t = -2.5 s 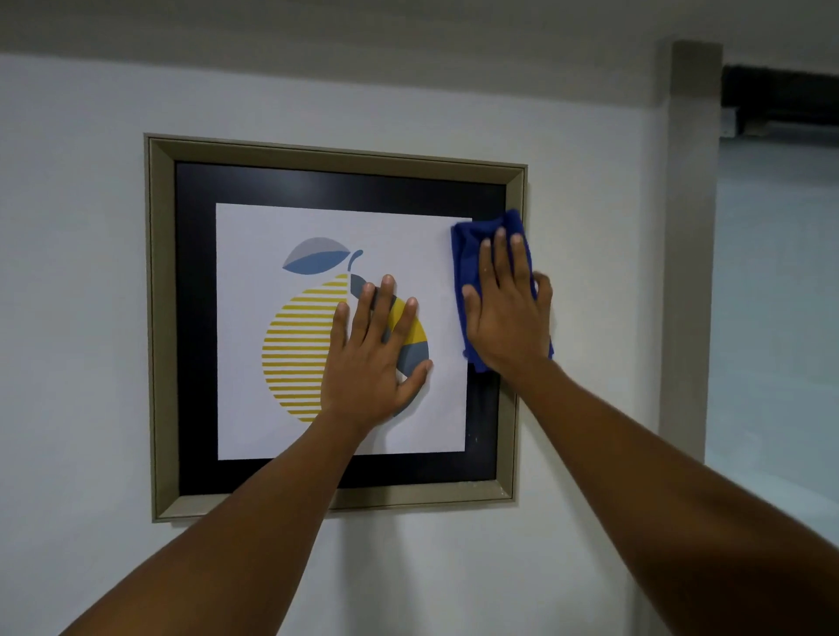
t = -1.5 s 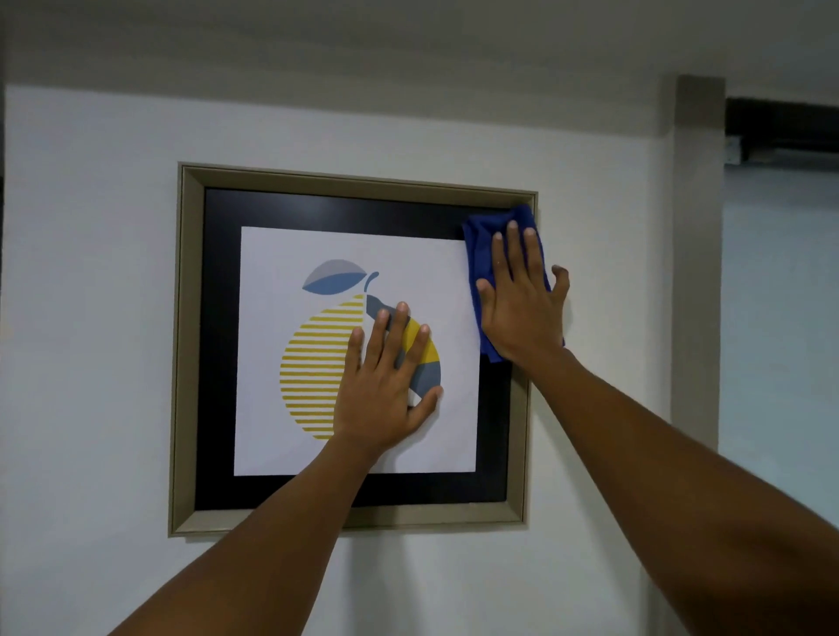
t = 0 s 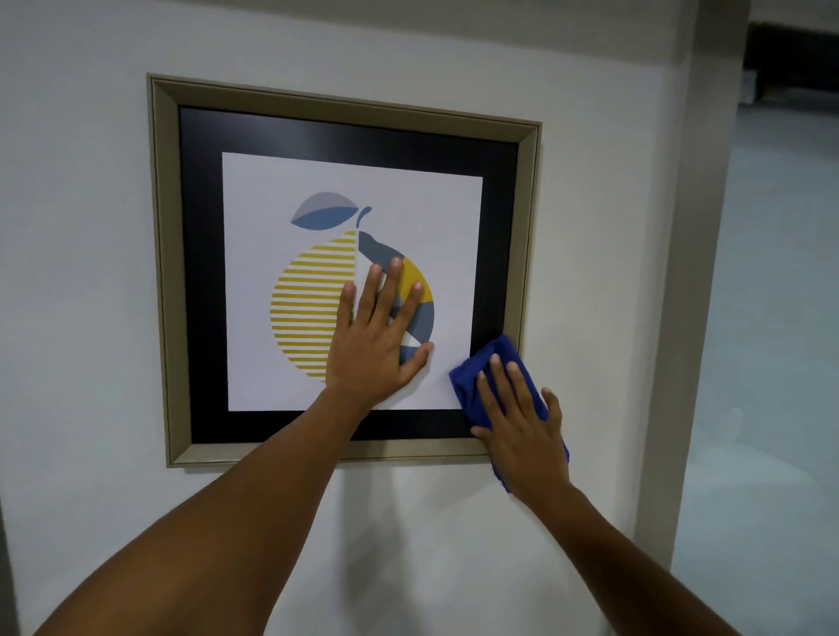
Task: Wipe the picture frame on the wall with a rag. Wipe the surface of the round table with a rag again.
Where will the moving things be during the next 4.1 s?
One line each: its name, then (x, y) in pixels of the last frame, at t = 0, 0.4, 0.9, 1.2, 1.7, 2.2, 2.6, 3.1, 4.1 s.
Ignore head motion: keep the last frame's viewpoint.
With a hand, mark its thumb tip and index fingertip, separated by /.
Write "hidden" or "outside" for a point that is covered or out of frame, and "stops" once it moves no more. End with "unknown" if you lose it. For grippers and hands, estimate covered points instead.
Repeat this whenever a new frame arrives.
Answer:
blue rag: (501, 397) (508, 255) (493, 386) (477, 416) (504, 397) (517, 227) (528, 384) outside outside
left hand: (429, 337)/(412, 277) (428, 337)/(411, 277) (429, 338)/(412, 277) (429, 337)/(412, 276) (428, 337)/(411, 276) (428, 339)/(413, 280) (524, 416)/(494, 358) outside outside
right hand: (479, 427)/(491, 373) (486, 265)/(501, 222) (469, 407)/(488, 364) (427, 461)/(455, 395) (487, 447)/(486, 381) (503, 269)/(501, 206) (528, 417)/(529, 376) outside outside

